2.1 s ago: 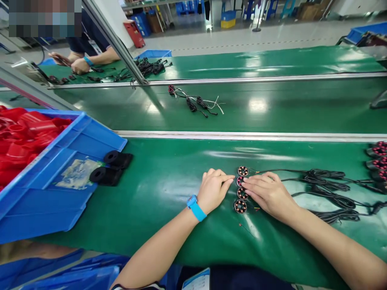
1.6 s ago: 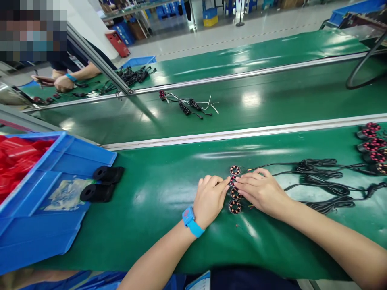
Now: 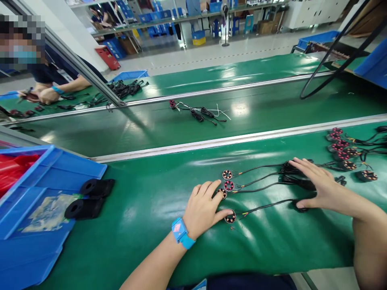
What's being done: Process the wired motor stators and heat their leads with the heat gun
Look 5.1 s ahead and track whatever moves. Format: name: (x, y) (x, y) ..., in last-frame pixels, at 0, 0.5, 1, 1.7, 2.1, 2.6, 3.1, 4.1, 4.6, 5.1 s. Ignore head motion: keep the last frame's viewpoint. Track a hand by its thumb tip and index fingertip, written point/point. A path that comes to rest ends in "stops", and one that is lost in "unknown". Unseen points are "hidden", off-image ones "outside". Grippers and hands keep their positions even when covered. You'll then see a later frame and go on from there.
bunch of four wired motor stators: (266, 190) (267, 191) (261, 185) (303, 162) (351, 156) hidden hidden hidden hidden hidden
pink motor stator with black cable: (172, 103) (172, 103) (172, 103) (172, 103) (172, 103) (172, 103) (187, 78) (248, 107) (259, 108) (231, 162)
pink motor stator with black cable: hidden hidden hidden hidden hidden hidden hidden (238, 120) (247, 118) (223, 170)
left hand: (232, 212)/(223, 197) (233, 226)/(230, 212) (214, 192)/(213, 188) (210, 188)/(209, 183) (215, 191)/(216, 187) (215, 188)/(215, 189) (218, 190)/(216, 189) (230, 138)/(225, 126) (244, 122)/(240, 118) (223, 172)/(218, 164)
right hand: (294, 194)/(290, 163) (306, 204)/(289, 163) (302, 188)/(285, 164) (375, 156)/(354, 137) (379, 133)/(381, 112) (242, 116)/(247, 108) (237, 103)/(238, 102) (290, 148)/(292, 148) (300, 146)/(299, 146) (305, 164)/(302, 162)

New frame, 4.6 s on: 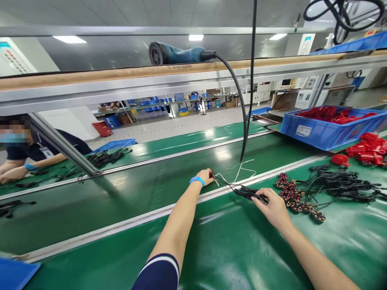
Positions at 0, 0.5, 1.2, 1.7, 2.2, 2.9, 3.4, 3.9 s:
pink motor stator with black cable: (211, 173) (189, 231) (174, 253) (177, 255) (192, 255) (195, 255) (203, 254) (205, 254)
pink motor stator with black cable: (212, 176) (190, 240) (193, 256) (193, 255) (208, 279) (210, 283) stops
left hand: (214, 178)/(211, 174) (192, 242)/(187, 232) (187, 263)/(186, 249) (181, 260)/(178, 256) (213, 286)/(209, 271) (196, 267)/(195, 258) (203, 265)/(204, 255) (206, 269)/(205, 255)
right hand: (254, 198)/(255, 197) (263, 216)/(263, 212) (253, 219)/(251, 208) (257, 232)/(253, 224) (272, 219)/(292, 221) (258, 212)/(254, 205) (263, 198)/(277, 205) (261, 199)/(279, 206)

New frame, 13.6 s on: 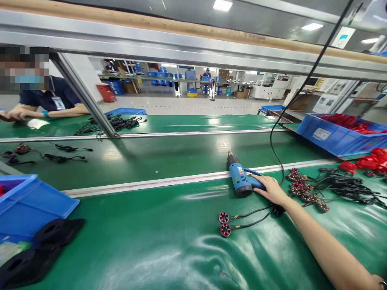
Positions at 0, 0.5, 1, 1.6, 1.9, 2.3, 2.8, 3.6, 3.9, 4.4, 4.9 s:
pink motor stator with black cable: (224, 217) (224, 217) (224, 217) (224, 217) (224, 217) (227, 219) (230, 227) (227, 228) stops
pink motor stator with black cable: (226, 230) (228, 230) (226, 236) (234, 246) (233, 252) (233, 252) (233, 252) (234, 253) (232, 253) (233, 251) (227, 246)
right hand: (255, 187)/(253, 175) (257, 218)/(256, 216) (238, 232)/(234, 237) (239, 235)/(237, 234) (245, 215)/(241, 211) (232, 227)/(229, 218) (234, 220)/(235, 222) (238, 259)/(233, 247) (236, 260)/(234, 247) (248, 223)/(243, 210) (289, 227)/(275, 218)

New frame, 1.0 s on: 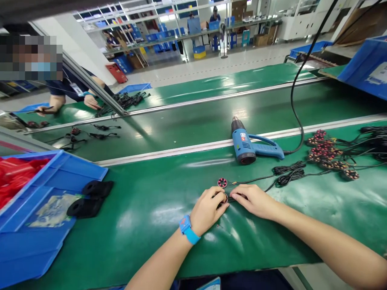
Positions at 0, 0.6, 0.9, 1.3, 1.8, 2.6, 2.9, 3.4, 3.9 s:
pink motor stator with black cable: (222, 183) (222, 183) (222, 183) (225, 184) (227, 191) stops
pink motor stator with black cable: (224, 197) (230, 206) (228, 210) (228, 210) (228, 210) (229, 211) (228, 211) (226, 210) (224, 206)
left hand: (227, 203)/(226, 201) (235, 209)/(231, 199) (224, 197)/(222, 187) (226, 191)/(223, 188) (228, 196)/(223, 185) (229, 213)/(221, 212) (230, 212)/(219, 209) (222, 207)/(215, 198) (225, 210)/(224, 202)
right hand: (233, 195)/(230, 199) (233, 198)/(232, 197) (241, 182)/(238, 177) (229, 191)/(226, 183) (229, 185)/(232, 187) (232, 216)/(228, 206) (230, 216)/(229, 207) (243, 188)/(240, 176) (294, 193)/(279, 184)

